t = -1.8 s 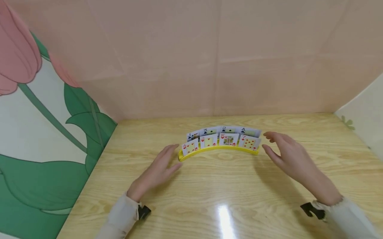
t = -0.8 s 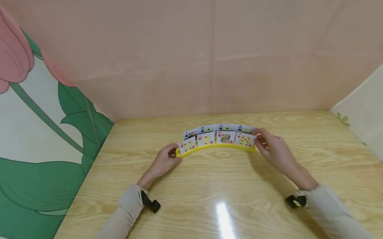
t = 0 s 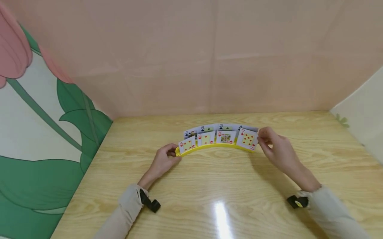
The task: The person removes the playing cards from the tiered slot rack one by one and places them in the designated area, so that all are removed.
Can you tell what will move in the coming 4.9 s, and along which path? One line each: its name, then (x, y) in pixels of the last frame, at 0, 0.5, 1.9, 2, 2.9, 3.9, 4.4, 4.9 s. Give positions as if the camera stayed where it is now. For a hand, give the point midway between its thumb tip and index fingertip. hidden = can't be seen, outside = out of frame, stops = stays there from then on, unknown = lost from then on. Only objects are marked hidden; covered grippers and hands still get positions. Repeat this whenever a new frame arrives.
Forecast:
seven of diamonds playing card: (248, 139) (256, 134) (275, 133) (273, 134) (261, 135) (262, 139) stops
right hand: (267, 139) (275, 135) (288, 129) (285, 130) (271, 135) (272, 141) (272, 141) (270, 132)

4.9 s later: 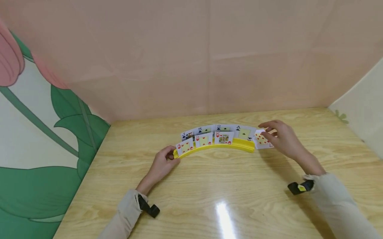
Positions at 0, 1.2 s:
right hand: (268, 131) (259, 129)

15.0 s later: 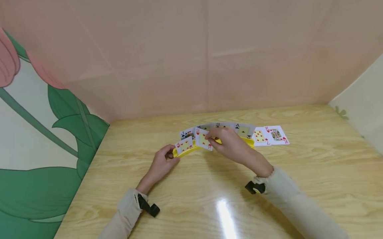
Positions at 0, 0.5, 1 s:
two of hearts playing card: (204, 139) (206, 142) (213, 144)
right hand: (214, 140) (217, 143) (223, 144)

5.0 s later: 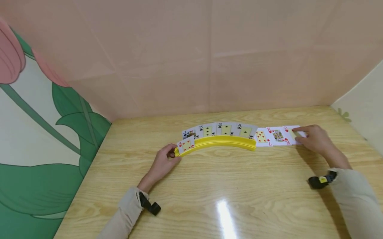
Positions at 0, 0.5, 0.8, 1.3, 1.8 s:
right hand: (302, 134) (303, 135) (305, 133) (298, 123) (291, 121)

